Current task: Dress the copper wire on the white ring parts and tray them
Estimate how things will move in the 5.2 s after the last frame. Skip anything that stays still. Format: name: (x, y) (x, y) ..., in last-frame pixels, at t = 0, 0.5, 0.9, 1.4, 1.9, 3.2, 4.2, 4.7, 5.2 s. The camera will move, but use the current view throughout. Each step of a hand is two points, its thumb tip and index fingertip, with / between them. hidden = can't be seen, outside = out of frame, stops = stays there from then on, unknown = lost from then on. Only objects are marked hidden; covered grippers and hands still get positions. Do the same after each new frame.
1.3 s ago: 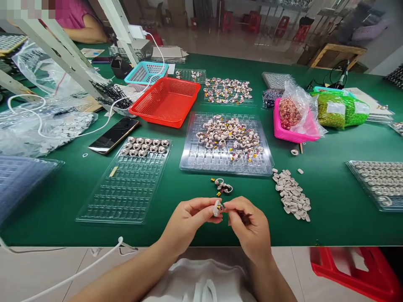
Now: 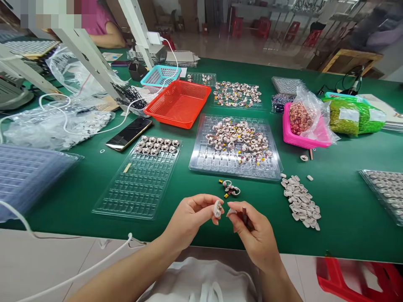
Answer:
white ring part with copper wire: (218, 209) (214, 204) (218, 206) (223, 212) (224, 214) (227, 217) (224, 220) (224, 228) (227, 233)
metal tweezers: (245, 216) (248, 221) (249, 213) (256, 217) (256, 216) (253, 212) (245, 217) (249, 250) (235, 243)
left hand: (222, 206)/(223, 206) (221, 202)/(223, 202) (224, 204)/(224, 202) (225, 209)/(228, 204) (223, 214)/(230, 206) (218, 217)/(235, 209) (222, 220)/(233, 216) (230, 223)/(228, 214) (232, 223)/(229, 214)
right hand: (232, 216)/(227, 207) (233, 219)/(229, 215) (226, 215)/(228, 214) (230, 215)/(229, 211) (228, 216)/(230, 212) (227, 217)/(227, 210) (228, 218)/(223, 211) (229, 228)/(225, 223) (230, 234)/(219, 222)

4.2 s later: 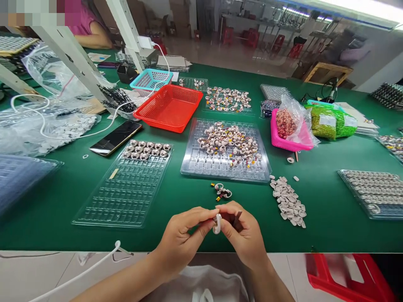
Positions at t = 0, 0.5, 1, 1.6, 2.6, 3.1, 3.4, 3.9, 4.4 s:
white ring part with copper wire: (217, 223) (217, 231) (219, 236) (232, 239) (218, 221) (218, 217) (217, 225) (218, 228) (198, 226)
metal tweezers: (237, 219) (241, 251) (228, 246) (251, 251) (230, 228) (226, 234) (222, 239) (223, 262) (212, 239)
left hand: (215, 223)/(226, 219) (223, 225)/(221, 217) (225, 226)/(222, 217) (235, 260)/(239, 216) (219, 235)/(224, 204) (215, 213)/(215, 218) (222, 221)/(218, 225) (226, 237)/(228, 228) (195, 225)/(198, 222)
right hand: (221, 221)/(216, 214) (222, 231)/(218, 226) (223, 237)/(212, 225) (226, 236)/(220, 235) (216, 219)/(210, 223) (222, 220)/(218, 208) (220, 227)/(214, 212) (218, 232)/(213, 218) (203, 231)/(193, 213)

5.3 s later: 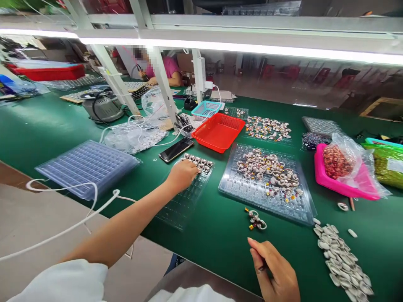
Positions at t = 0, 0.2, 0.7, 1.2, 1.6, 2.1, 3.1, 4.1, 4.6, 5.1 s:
white ring part with copper wire: (259, 224) (259, 224) (260, 229) (262, 245) (257, 245) (255, 246) (255, 248) (264, 250) stops
metal tweezers: (263, 268) (288, 255) (271, 231) (278, 247) (276, 255) (275, 248) (280, 267) (284, 271) (281, 258) (282, 257)
left hand: (197, 172)/(198, 176) (197, 176)/(201, 179) (246, 237)/(257, 226) (258, 244)/(262, 240) (257, 246)/(257, 242) (256, 248)/(254, 241) (255, 251)/(258, 250) (264, 251)/(265, 247) (260, 250)/(266, 247) (260, 250)/(266, 247)
right hand: (255, 255)/(247, 241) (278, 243)/(270, 234) (264, 233)/(263, 235) (268, 248)/(267, 237) (259, 253)/(259, 241) (261, 244)/(254, 245) (262, 254)/(258, 247) (267, 255)/(263, 248) (263, 252)/(262, 247) (262, 253)/(263, 249)

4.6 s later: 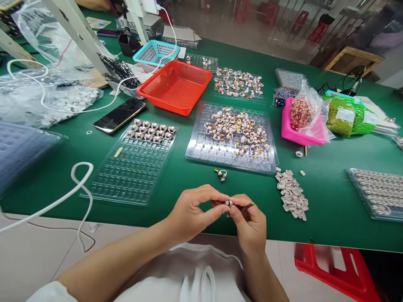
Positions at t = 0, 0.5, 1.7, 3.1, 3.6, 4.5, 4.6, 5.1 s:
white ring part with copper wire: (229, 206) (228, 206) (224, 222) (220, 235) (226, 214) (223, 199) (223, 199) (224, 203)
metal tweezers: (246, 208) (247, 207) (247, 225) (228, 256) (242, 212) (244, 204) (244, 206) (245, 213)
left hand: (226, 207)/(232, 203) (226, 207)/(232, 203) (227, 227)/(222, 214) (231, 230)/(226, 226) (219, 208)/(241, 212) (233, 199)/(231, 197) (232, 199)/(231, 196) (233, 203)/(230, 199)
right hand: (230, 207)/(228, 203) (229, 207)/(229, 205) (225, 223)/(220, 222) (229, 231)/(212, 226) (230, 217)/(230, 211) (230, 204)/(227, 210) (229, 205)/(227, 210) (231, 208)/(228, 210)

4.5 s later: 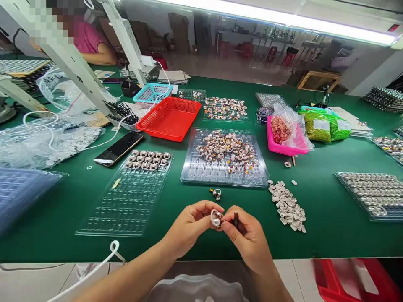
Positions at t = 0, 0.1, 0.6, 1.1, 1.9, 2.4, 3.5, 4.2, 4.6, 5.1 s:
white ring part with copper wire: (216, 218) (216, 219) (217, 222) (215, 223) (215, 228) (217, 215) (216, 216) stops
metal tweezers: (236, 221) (237, 223) (239, 231) (237, 236) (231, 234) (230, 214) (226, 209) (231, 229) (227, 218) (223, 210)
left hand: (224, 217)/(224, 215) (223, 217)/(224, 214) (225, 221)/(223, 218) (224, 225)/(221, 223) (221, 231)/(218, 228) (218, 218)/(218, 213) (213, 219)/(219, 217) (214, 223)/(217, 220) (212, 223)/(218, 222) (210, 221)/(216, 220)
right hand: (223, 223)/(221, 229) (222, 224)/(221, 230) (224, 227)/(222, 229) (223, 230)/(217, 227) (223, 235)/(217, 235) (219, 218)/(219, 222) (218, 213)/(217, 220) (222, 227)/(216, 228) (217, 220)/(217, 226) (215, 216)/(217, 223)

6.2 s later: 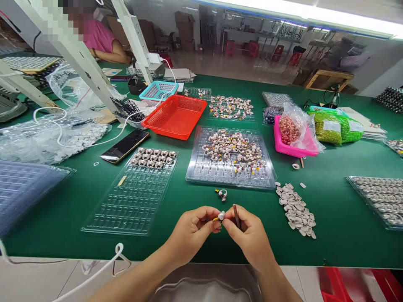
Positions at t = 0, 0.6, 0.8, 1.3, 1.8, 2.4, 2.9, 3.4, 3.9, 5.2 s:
white ring part with copper wire: (221, 216) (220, 217) (220, 218) (219, 219) (219, 216) (218, 226) (216, 224) (219, 219) (221, 221) (224, 227)
metal tweezers: (237, 217) (232, 210) (231, 209) (230, 210) (234, 234) (222, 256) (264, 239) (282, 241) (265, 244) (245, 229)
left hand: (223, 221)/(223, 220) (217, 221)/(221, 221) (216, 221)/(222, 222) (215, 222)/(220, 224) (221, 221)/(221, 218) (217, 230)/(220, 231) (224, 225)/(222, 222) (224, 219)/(223, 213) (222, 221)/(225, 217) (224, 224)/(230, 224)
right hand: (224, 218)/(223, 226) (220, 215)/(223, 222) (221, 216)/(223, 222) (219, 218)/(221, 225) (226, 228)/(217, 228) (224, 239)/(215, 234) (252, 227)/(240, 219) (261, 233)/(254, 224) (247, 241)/(248, 232) (233, 231)/(229, 224)

